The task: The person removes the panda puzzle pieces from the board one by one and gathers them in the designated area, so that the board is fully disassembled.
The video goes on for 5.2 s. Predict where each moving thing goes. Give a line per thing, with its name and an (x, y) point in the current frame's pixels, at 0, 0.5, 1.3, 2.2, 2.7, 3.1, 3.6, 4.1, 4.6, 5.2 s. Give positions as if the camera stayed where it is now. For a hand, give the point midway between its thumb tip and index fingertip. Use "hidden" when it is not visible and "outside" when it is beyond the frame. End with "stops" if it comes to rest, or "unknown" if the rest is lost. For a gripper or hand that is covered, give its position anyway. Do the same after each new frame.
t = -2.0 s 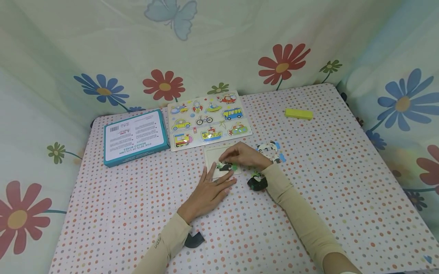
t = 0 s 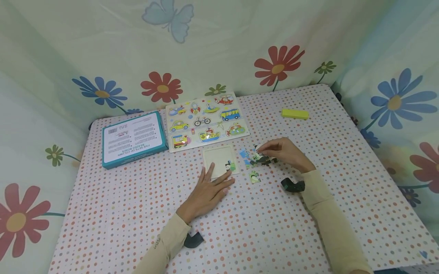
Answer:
black and white panda puzzle piece: (263, 160) (269, 169) (269, 173) stops
green corner panda puzzle piece: (230, 166) (230, 166) (230, 166) (230, 166) (231, 167) (230, 167) (230, 167) (228, 167) (231, 163) (268, 158)
right hand: (269, 152) (280, 164) (277, 167) (272, 161) (240, 160) (239, 161) (238, 161) (237, 162) (240, 159) (279, 153)

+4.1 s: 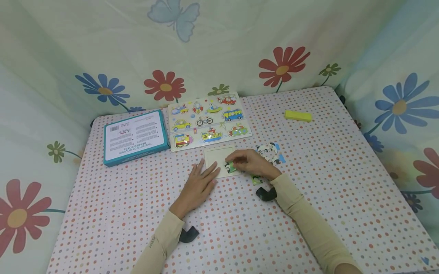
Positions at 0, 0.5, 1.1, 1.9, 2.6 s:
green corner panda puzzle piece: (230, 167) (233, 164) (271, 159) (289, 174) (287, 175)
right hand: (239, 163) (242, 160) (282, 155) (298, 169) (296, 169)

